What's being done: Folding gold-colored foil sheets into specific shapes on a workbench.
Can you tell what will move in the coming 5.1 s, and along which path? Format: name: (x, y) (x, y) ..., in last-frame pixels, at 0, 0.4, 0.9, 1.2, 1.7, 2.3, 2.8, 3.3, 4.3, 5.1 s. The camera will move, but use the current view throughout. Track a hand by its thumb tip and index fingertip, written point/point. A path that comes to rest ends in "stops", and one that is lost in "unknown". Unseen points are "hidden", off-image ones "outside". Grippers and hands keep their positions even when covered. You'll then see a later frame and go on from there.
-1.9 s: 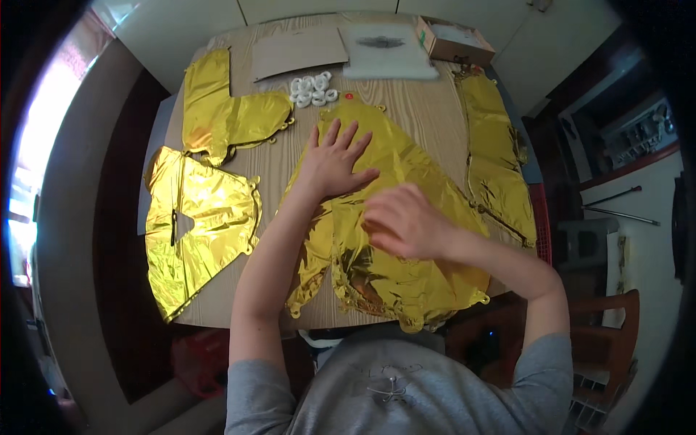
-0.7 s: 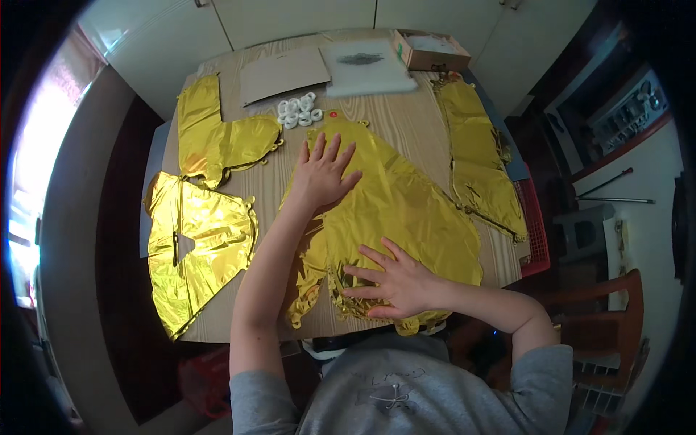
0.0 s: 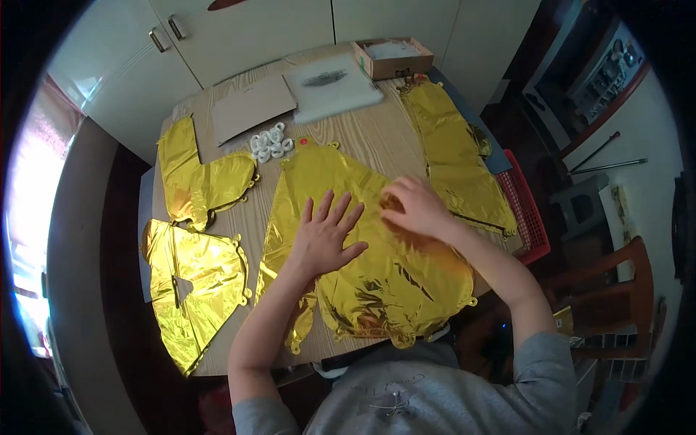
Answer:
right hand: (383, 221)/(386, 201) (382, 209)/(394, 199) (392, 222)/(385, 199) (388, 213)/(386, 193) (379, 228)/(372, 216) (376, 239)/(363, 196) (381, 244)/(361, 193) (378, 245)/(357, 183) (463, 311)/(467, 320) (361, 341)/(362, 334)

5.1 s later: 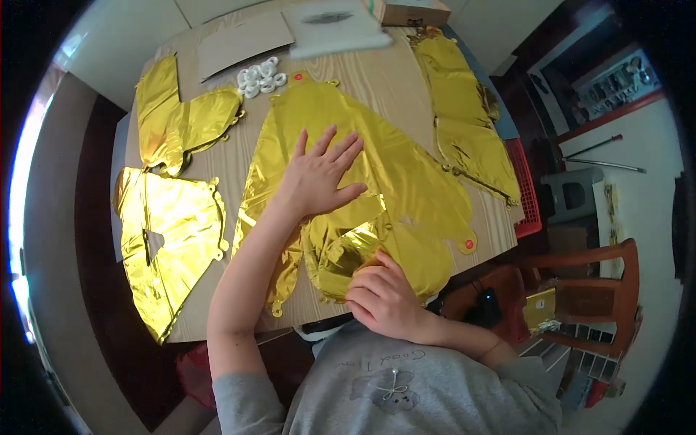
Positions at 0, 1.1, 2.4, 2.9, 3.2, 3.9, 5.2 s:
right hand: (349, 304)/(351, 297) (391, 268)/(379, 237) (421, 300)/(435, 256) (426, 297)/(424, 281) (408, 312)/(411, 305) (398, 277)/(391, 247) (401, 312)/(398, 277)

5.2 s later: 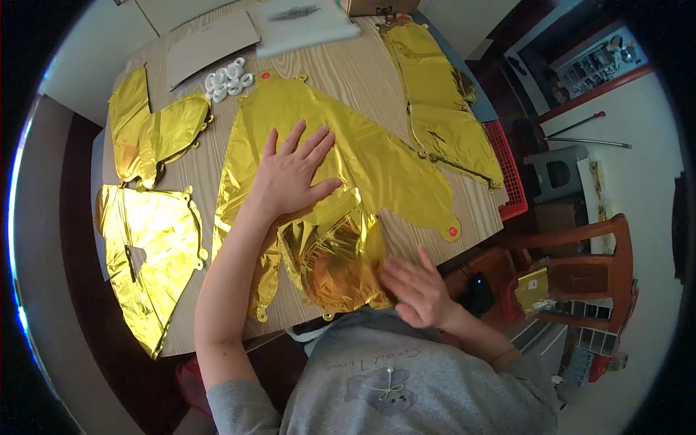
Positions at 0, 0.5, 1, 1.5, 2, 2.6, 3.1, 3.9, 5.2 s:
right hand: (388, 306)/(382, 271) (375, 282)/(372, 241) (387, 301)/(380, 267) (373, 270)/(363, 239) (370, 287)/(362, 237) (390, 301)/(392, 277) (387, 300)/(400, 291) (397, 267)/(390, 250) (390, 293)/(373, 237)

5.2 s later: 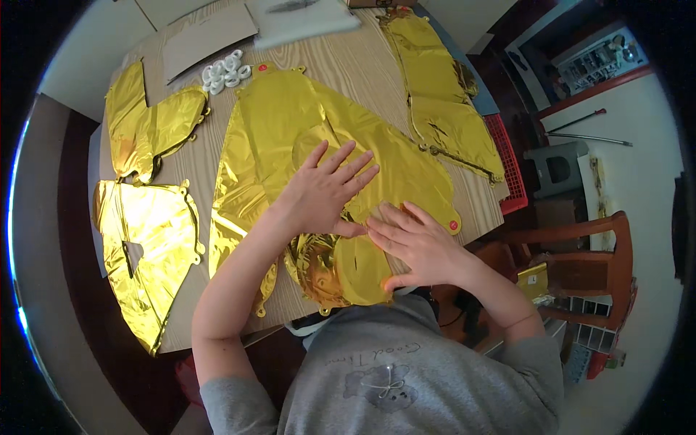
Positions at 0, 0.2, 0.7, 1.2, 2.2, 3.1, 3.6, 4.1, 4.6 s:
large gold foil balloon sheet: (324, 190) (323, 192) (322, 191) (323, 192) (323, 191) (318, 188) (308, 182) (314, 181) (296, 186)
right hand: (389, 287)/(372, 230) (399, 294)/(379, 253) (399, 280)/(391, 276) (400, 286)/(396, 282) (381, 269)/(368, 215) (402, 269)/(393, 237) (424, 196)/(438, 153) (440, 189)/(453, 149) (340, 249)/(322, 221)

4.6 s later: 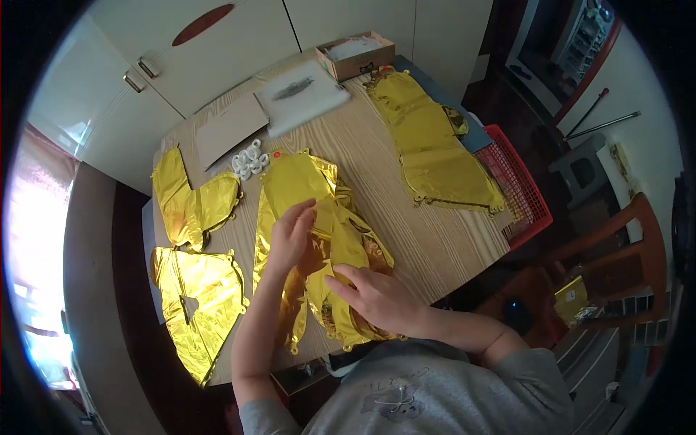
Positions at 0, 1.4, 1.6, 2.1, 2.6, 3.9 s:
left hand: (313, 212)/(315, 203) (363, 241)/(357, 195) (364, 246)/(355, 200) (365, 245)/(350, 200) (362, 248)/(345, 204) (351, 264)/(345, 206)
right hand: (353, 295)/(334, 275) (333, 305)/(321, 287) (370, 254)/(361, 238) (379, 249)/(369, 238) stops

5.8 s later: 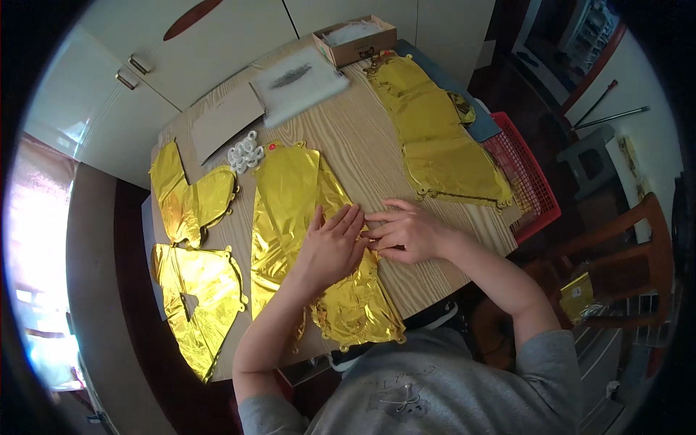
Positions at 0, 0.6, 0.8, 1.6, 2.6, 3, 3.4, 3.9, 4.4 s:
left hand: (361, 242)/(357, 212) (353, 205)/(324, 161) (355, 212)/(318, 154) (356, 213)/(318, 151) (335, 173)/(293, 125) (318, 153)/(282, 122) (306, 291)/(285, 254) (326, 290)/(311, 249) (322, 283)/(317, 238)
right hand: (384, 253)/(376, 249) (390, 260)/(379, 257) (394, 262)/(383, 260) (371, 239)/(363, 223) (382, 261)/(364, 237) (381, 261)/(364, 238) (370, 248)/(356, 209) (370, 251)/(360, 200) (372, 253)/(361, 207)

